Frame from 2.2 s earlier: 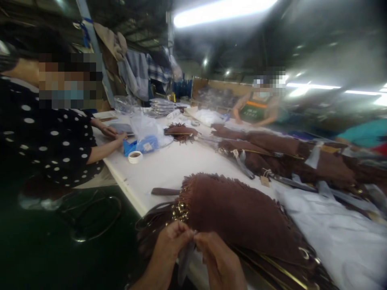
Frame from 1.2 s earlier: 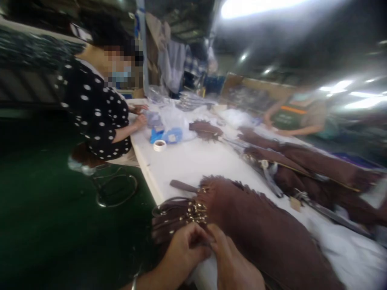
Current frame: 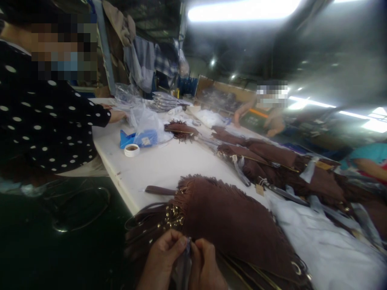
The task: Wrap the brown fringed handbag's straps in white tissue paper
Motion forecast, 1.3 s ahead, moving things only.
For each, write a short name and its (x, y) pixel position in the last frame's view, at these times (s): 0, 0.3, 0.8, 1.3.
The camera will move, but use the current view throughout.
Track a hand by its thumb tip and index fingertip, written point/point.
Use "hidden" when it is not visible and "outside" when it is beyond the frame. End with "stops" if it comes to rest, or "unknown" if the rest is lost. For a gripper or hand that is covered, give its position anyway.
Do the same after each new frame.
small white tissue paper piece: (185, 259) (182, 259) (186, 251) (188, 253)
left hand: (186, 239)/(181, 244) (187, 238)/(182, 244) (186, 240)/(184, 246) (189, 247)/(188, 248)

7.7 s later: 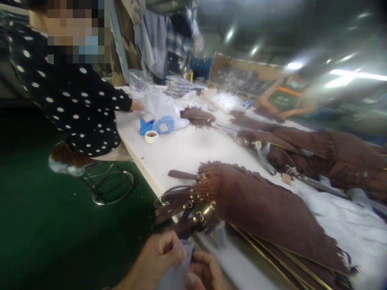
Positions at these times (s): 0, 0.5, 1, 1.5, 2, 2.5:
white tissue paper sleeve: (178, 266) (146, 252) (141, 256) (143, 268) (145, 268) (148, 257)
brown handbag strap: (186, 227) (177, 233) (173, 239) (175, 241) stops
left hand: (186, 252)/(176, 258) (149, 249)/(142, 257) (143, 251)/(141, 258) (151, 251)/(147, 263) (149, 257)/(145, 271) (146, 267)/(141, 268)

